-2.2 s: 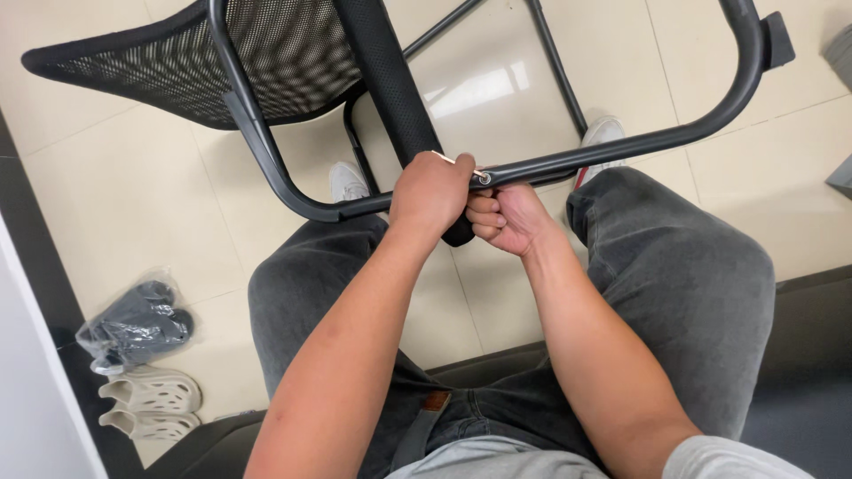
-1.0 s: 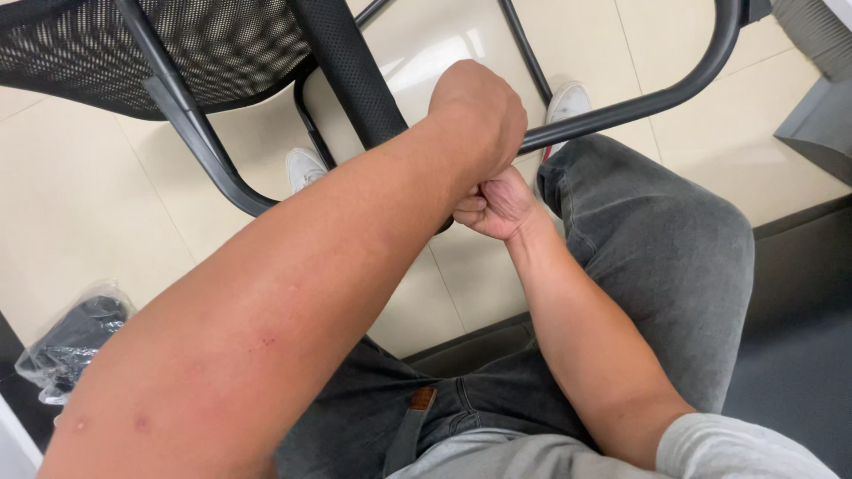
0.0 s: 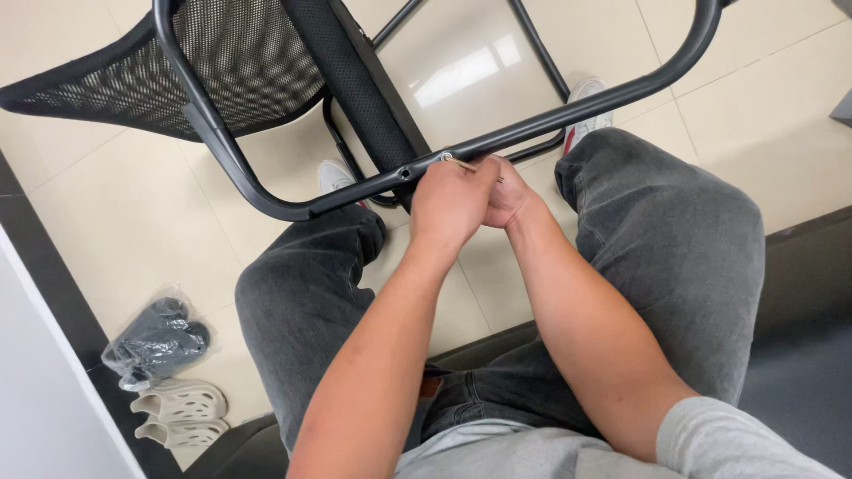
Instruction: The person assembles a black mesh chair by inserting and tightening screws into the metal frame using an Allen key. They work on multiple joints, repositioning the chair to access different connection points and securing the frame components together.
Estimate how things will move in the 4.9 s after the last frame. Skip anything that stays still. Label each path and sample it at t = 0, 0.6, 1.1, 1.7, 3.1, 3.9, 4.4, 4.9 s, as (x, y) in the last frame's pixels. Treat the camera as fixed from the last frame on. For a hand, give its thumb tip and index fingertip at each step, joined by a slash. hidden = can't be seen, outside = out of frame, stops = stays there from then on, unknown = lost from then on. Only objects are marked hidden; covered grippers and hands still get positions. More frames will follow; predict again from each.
black mesh chair: (349, 73) (355, 73) (367, 83) (353, 64) (333, 102) (329, 99) (333, 95) (339, 102)
silver Allen key: (463, 164) (445, 167) (446, 167) (445, 152) (455, 135) (462, 159) (478, 145) (480, 150)
left hand: (492, 162)/(483, 198) (431, 201)/(427, 205) (415, 199)/(417, 190) (415, 128)/(407, 129) (460, 167)/(488, 191) (441, 150)/(494, 157) (456, 141)/(494, 163) (454, 144)/(496, 167)
right hand: (465, 157)/(443, 168) (461, 149)/(452, 162) (455, 143)/(469, 177) (459, 150)/(465, 176) (466, 148)/(456, 125) (464, 169)/(486, 155) (499, 175)/(476, 140) (494, 167)/(494, 157)

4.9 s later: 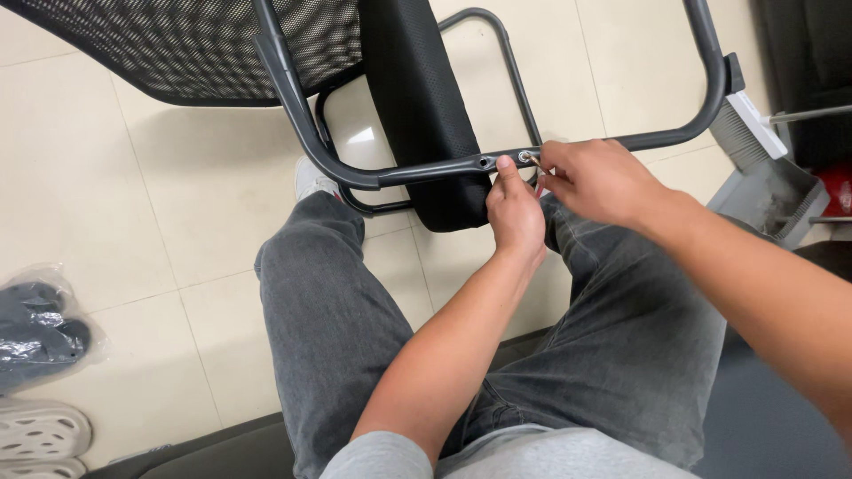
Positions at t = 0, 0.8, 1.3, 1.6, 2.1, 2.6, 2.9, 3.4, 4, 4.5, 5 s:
black mesh chair: (413, 90) (418, 97) (428, 79) (430, 88) (489, 117) (497, 117) (487, 110) (490, 129) (481, 124) (480, 116) (479, 102)
silver Allen key: (537, 165) (606, 117) (560, 230) (548, 230) (591, 190) (470, 3) outside outside outside outside outside
silver hex-socket screw: (524, 157) (653, 200) stops
left hand: (500, 158)/(530, 187) (515, 167)/(540, 192) (346, 151)/(331, 163) (350, 149)/(354, 168) (468, 213)/(456, 237) (516, 260)/(481, 279) (399, 191)/(388, 188) (389, 55)/(367, 33) (395, 51)/(382, 45) (392, 53)/(381, 54) (395, 57)/(379, 62)
right hand: (548, 181)/(548, 173) (599, 133)/(592, 117) (559, 227)/(540, 226) (557, 227)/(543, 228) (598, 177)/(589, 173) outside outside outside outside outside outside

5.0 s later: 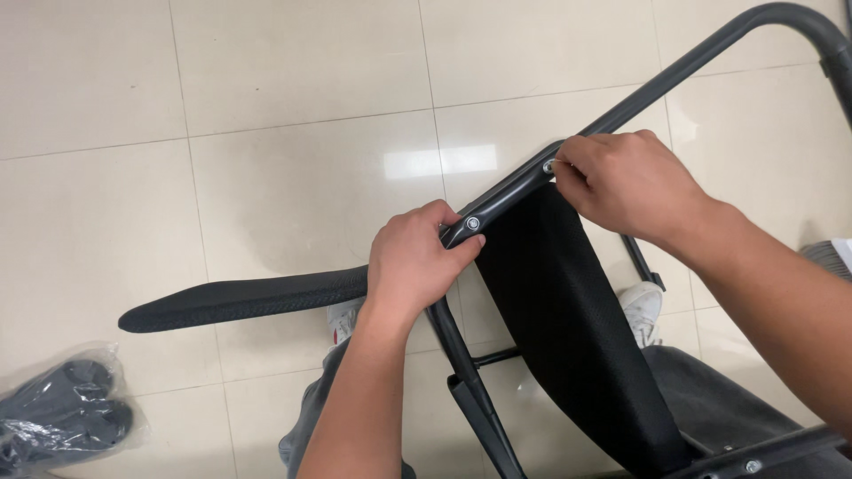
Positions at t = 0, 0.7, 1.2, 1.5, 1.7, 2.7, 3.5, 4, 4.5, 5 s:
black mesh chair: (566, 313) (581, 336) (522, 321) (512, 265) (506, 253) (476, 272) (460, 259) (471, 259) stops
silver Allen key: (554, 165) (629, 324) (679, 431) (669, 413) (662, 411) (608, 420) (590, 402) (594, 409) (597, 402) (601, 402)
silver hex-socket screw: (754, 466) (754, 466) (754, 466) (754, 466) outside outside outside outside outside outside
small silver bolt: hidden hidden hidden (621, 442) (625, 415) hidden hidden hidden hidden hidden
left hand: (477, 242)/(454, 231) (480, 233)/(450, 203) (608, 474)/(593, 449) (643, 421)/(654, 416) (601, 374)/(647, 391) (551, 371)/(585, 400) (570, 375)/(601, 368) (570, 372)/(597, 368) (569, 370)/(591, 360) (566, 374)/(587, 354)
right hand: (559, 171)/(566, 167) (578, 142)/(585, 152) (692, 439)/(689, 428) (683, 427)/(683, 412) (670, 426)/(670, 411) (616, 428)/(615, 414) (601, 416)/(615, 414) (606, 432)/(615, 419) (626, 439)/(619, 409) (636, 428)/(620, 400)

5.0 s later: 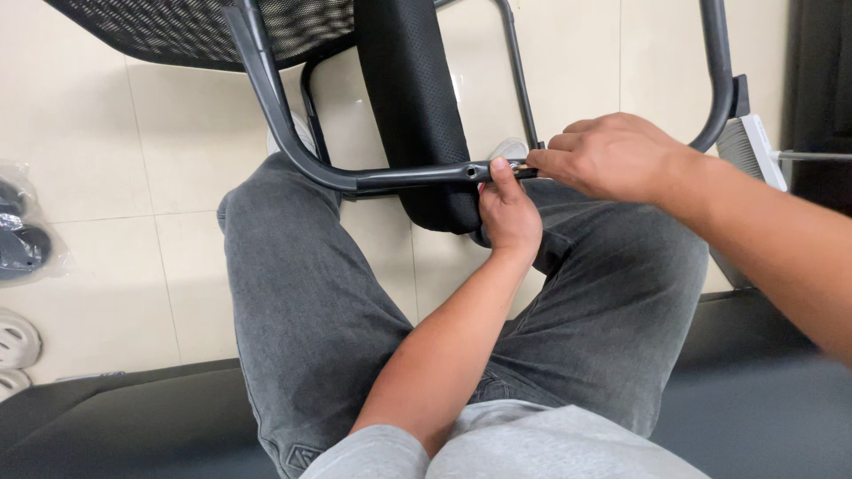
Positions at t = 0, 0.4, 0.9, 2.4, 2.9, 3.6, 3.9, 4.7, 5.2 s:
black mesh chair: (410, 87) (402, 90) (406, 91) (431, 69) (416, 55) (412, 57) (419, 50) (390, 79) (400, 70)
silver Allen key: (522, 164) (518, 173) (523, 174) (487, 177) (485, 180) (489, 190) (491, 195) (579, 221) (565, 204)
silver hex-socket screw: (515, 166) (508, 171) (514, 179) hidden hidden hidden hidden (487, 183) (487, 183)
left hand: (495, 159)/(520, 168) (493, 159)/(527, 182) (490, 158)/(523, 192) (504, 188)/(489, 193) (501, 187)/(487, 190) (501, 187)/(488, 188) (504, 181)/(492, 183) (459, 179)/(469, 190) (469, 180)/(479, 197)
right hand: (552, 179)/(539, 160) (529, 181)/(550, 193) (556, 193)/(545, 177) (475, 178)/(481, 200) (476, 180)/(481, 199) (475, 195)/(475, 205) (477, 190)/(477, 202) (548, 218)/(538, 220) (579, 238)/(564, 241)

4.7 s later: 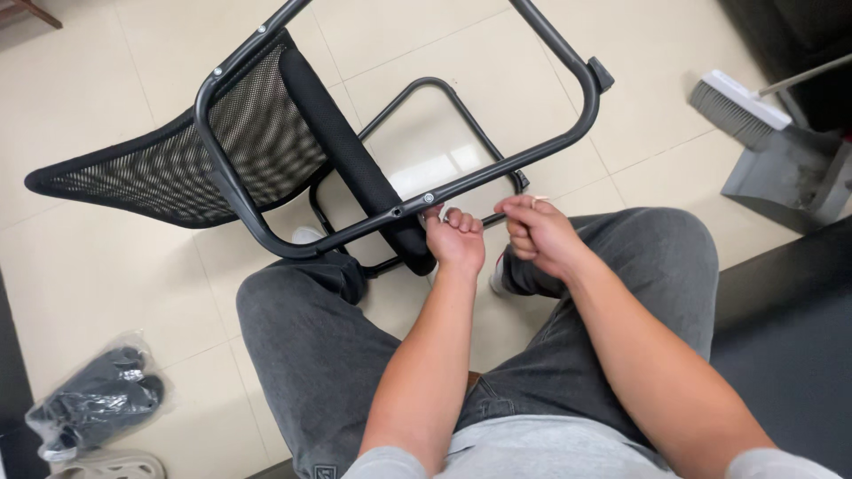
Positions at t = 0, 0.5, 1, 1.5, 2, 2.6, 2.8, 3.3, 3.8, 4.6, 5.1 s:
black mesh chair: (346, 149) (349, 142) (353, 155) (355, 164) (356, 163) (363, 169) (363, 171) (366, 170) (364, 151) stops
silver Allen key: (537, 200) (509, 188) (478, 176) (444, 175) (438, 187) (443, 185) (443, 185) (450, 187) (447, 174) (439, 180) (435, 173)
silver hex-socket screw: (429, 198) (429, 198) (429, 198) (429, 198) (431, 191) (436, 189) (436, 189) (443, 191) (441, 179) stops
small silver bolt: (443, 213) (448, 214) (450, 209) (452, 205) hidden hidden hidden hidden hidden (459, 193) (462, 193)
left hand: (434, 204)/(445, 209) (438, 201)/(449, 211) (443, 197)/(451, 206) (445, 190)/(454, 202) (449, 189)/(460, 195) (451, 188)/(460, 197) (452, 188)/(459, 197) (452, 188)/(463, 197) (477, 203)/(481, 195) (451, 190)/(457, 186) (453, 193)/(463, 189)
right hand: (509, 207)/(501, 211) (536, 213)/(527, 220) (475, 182)/(477, 173) (448, 176)/(456, 173) (440, 190)/(448, 187) (474, 181)/(446, 176) (471, 177)/(443, 176) (468, 194)/(457, 178) (455, 183)/(460, 172) (450, 183)/(448, 174) (452, 175)/(452, 165)

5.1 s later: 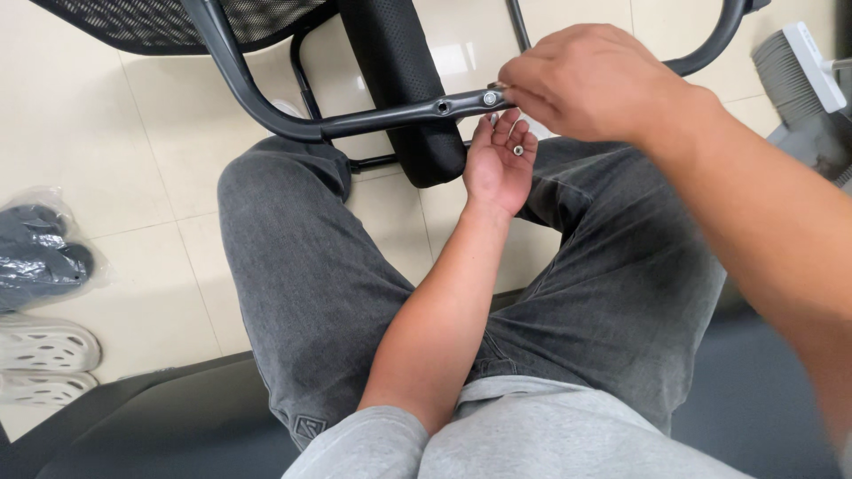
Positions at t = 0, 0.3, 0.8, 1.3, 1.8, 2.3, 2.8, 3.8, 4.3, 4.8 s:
silver Allen key: (498, 87) (507, 95) (520, 105) (530, 114) (535, 134) (541, 145) (531, 132) (503, 93) stops
small silver nut: (518, 150) (520, 160) (520, 144) (497, 122) hidden hidden hidden hidden hidden hidden
small silver bolt: (494, 120) (493, 144) hidden hidden hidden (484, 139) (492, 138) (508, 136) stops
left hand: (482, 117)/(497, 116) (478, 125)/(498, 142) (469, 134)/(482, 151) (488, 125)/(496, 117) (460, 118)/(472, 127) (474, 113)/(482, 116) (483, 108)/(488, 115) (496, 102)/(506, 111) (497, 100)/(504, 126) (497, 98)/(506, 121)
right hand: (523, 95)/(523, 80) (552, 158)/(553, 153) (522, 135)/(525, 146) (506, 120)/(506, 128) (527, 136)/(526, 140) (526, 149)/(522, 154) (523, 161)/(516, 168) (509, 91)/(501, 80) (512, 101)/(508, 88) (511, 96)/(511, 88)

